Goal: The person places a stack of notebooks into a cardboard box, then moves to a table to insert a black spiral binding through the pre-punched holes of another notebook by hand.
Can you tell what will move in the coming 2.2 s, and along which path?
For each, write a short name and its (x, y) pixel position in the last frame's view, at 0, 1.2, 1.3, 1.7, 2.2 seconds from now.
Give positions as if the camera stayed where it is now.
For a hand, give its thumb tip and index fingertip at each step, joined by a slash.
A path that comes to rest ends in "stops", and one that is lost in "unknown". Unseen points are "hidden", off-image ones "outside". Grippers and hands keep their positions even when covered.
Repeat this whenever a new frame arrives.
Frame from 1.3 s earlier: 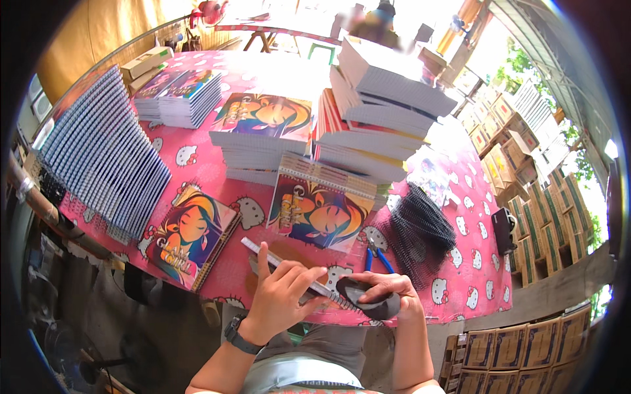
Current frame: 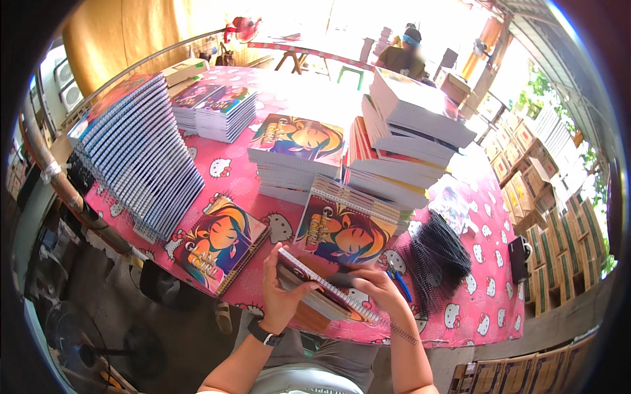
black rubber pad: (347, 280) (323, 261) (334, 260) (327, 262) (360, 281)
black spiral binding coil: (353, 302) (347, 295) (348, 295) (342, 295) (361, 302)
left hand: (317, 285)/(279, 244) (314, 283)/(287, 247) (315, 284)/(289, 248) (304, 278)/(287, 250) (349, 302)/(353, 293)
right hand: (354, 286)/(345, 278) (335, 262)/(327, 260) (341, 259)/(326, 256) (332, 268)/(330, 257) (352, 312)/(365, 294)

